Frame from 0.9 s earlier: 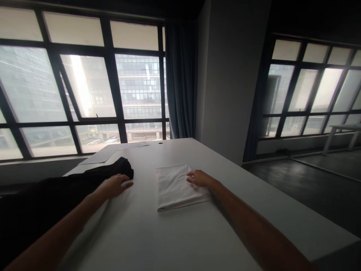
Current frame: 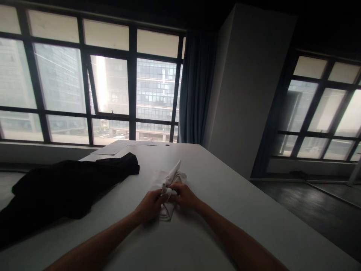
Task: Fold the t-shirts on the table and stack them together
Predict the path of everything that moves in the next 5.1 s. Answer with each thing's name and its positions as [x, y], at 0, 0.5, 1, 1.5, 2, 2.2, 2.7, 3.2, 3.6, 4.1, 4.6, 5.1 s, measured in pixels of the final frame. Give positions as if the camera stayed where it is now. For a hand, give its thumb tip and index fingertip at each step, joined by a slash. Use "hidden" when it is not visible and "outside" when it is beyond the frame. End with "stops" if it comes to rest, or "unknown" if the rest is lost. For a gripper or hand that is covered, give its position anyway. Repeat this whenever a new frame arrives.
white t-shirt: [169, 191] [160, 169] [169, 194] [171, 201] [101, 131] [93, 165] [115, 156] [171, 179] [171, 179] [168, 175] [168, 178] [153, 213]
left hand: [169, 194]/[166, 200] [107, 160]/[106, 161] [143, 195]/[142, 178] [142, 196]/[138, 193] [94, 143]/[86, 140] [86, 169]/[74, 173] [114, 137]/[108, 143] [161, 182]/[159, 184] [155, 188]/[144, 189] [128, 162]/[125, 162] [126, 166]/[125, 169] [139, 183]/[139, 179]
right hand: [168, 198]/[167, 191] [201, 177]/[204, 178] [195, 194]/[190, 181] [199, 197]/[197, 199] [145, 151]/[145, 137] [153, 186]/[149, 175] [188, 193]/[184, 184] [188, 182]/[185, 177] [198, 177]/[195, 173] [210, 167]/[210, 166] [215, 165]/[212, 167] [186, 194]/[180, 189]

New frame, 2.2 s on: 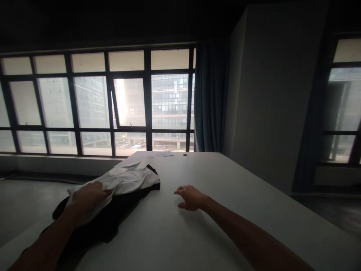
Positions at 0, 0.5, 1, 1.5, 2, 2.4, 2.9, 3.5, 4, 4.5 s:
white t-shirt: [120, 184] [140, 176] [200, 201] [200, 201] [196, 196] [196, 199] [183, 241] [213, 228] [209, 222] [213, 219]
left hand: [114, 188]/[103, 192] [139, 156]/[134, 162] [190, 207]/[187, 207] [185, 216]/[172, 215] [154, 183]/[150, 181] [151, 185]/[149, 188] [165, 205]/[164, 199] outside/[203, 252] [145, 196]/[144, 190] [183, 230]/[187, 212]
right hand: [179, 207]/[173, 194] [220, 219]/[213, 205] [221, 205]/[216, 199] [231, 199]/[227, 194] [246, 187]/[245, 185] [253, 185]/[248, 185] [218, 218]/[209, 211] [253, 189]/[254, 195] [260, 230]/[245, 215] [253, 202]/[252, 205]

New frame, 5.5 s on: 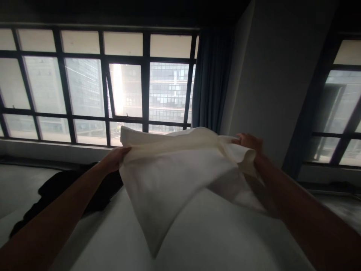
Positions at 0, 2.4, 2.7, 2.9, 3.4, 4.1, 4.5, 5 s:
white t-shirt: [183, 167] [182, 203] [181, 195] [181, 193] [177, 193] [189, 213] [187, 204] [183, 184]
left hand: [132, 149]/[134, 151] [153, 178]/[150, 173] [152, 169]/[148, 167] [150, 168]/[148, 165] [140, 225]/[152, 200] [132, 204]/[132, 208] [140, 208]/[144, 194] [150, 183]/[149, 176]

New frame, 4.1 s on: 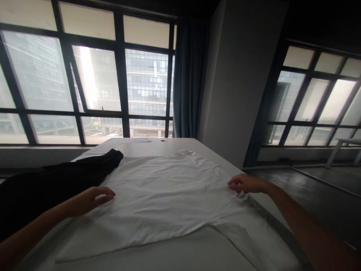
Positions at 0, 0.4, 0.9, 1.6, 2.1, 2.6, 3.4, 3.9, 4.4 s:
white t-shirt: [169, 196] [169, 189] [165, 173] [161, 160] [164, 174] [166, 174] [167, 177] [170, 179] [167, 185]
left hand: [112, 196]/[113, 201] [121, 200]/[126, 187] [132, 176]/[131, 170] [137, 163]/[134, 159] [124, 186]/[126, 178] [91, 203]/[105, 199] [107, 178]/[104, 183] [103, 197]/[108, 182] [112, 195]/[109, 190]
right hand: [227, 187]/[227, 188] [208, 189]/[210, 176] [193, 169]/[197, 163] [185, 157]/[189, 156] [206, 172]/[207, 169] [232, 189]/[221, 179] [219, 175]/[225, 179] [226, 180]/[225, 175] [215, 180]/[215, 173]

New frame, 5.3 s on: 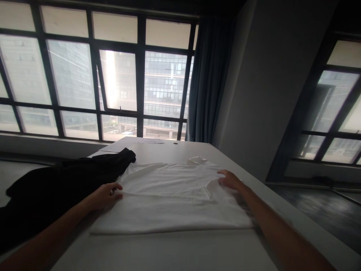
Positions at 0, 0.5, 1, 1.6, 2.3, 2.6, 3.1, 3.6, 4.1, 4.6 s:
white t-shirt: [174, 196] [173, 196] [174, 195] [179, 197] [181, 197] [182, 202] [174, 208] [167, 203] [166, 203] [165, 198]
left hand: [122, 195]/[121, 193] [120, 190]/[116, 193] [120, 188]/[118, 191] [115, 202]/[118, 191] [108, 214]/[115, 194] [101, 221]/[112, 198] [124, 202]/[121, 203] [123, 192]/[120, 195] [131, 177]/[128, 178] [132, 169]/[132, 168]
right hand: [221, 180]/[217, 175] [217, 174]/[213, 172] [226, 189]/[230, 180] [253, 202]/[254, 198] [258, 209]/[265, 208] [271, 222]/[274, 215] [217, 188]/[215, 180] [209, 177]/[208, 176] [206, 172]/[205, 168] [201, 165]/[198, 161]

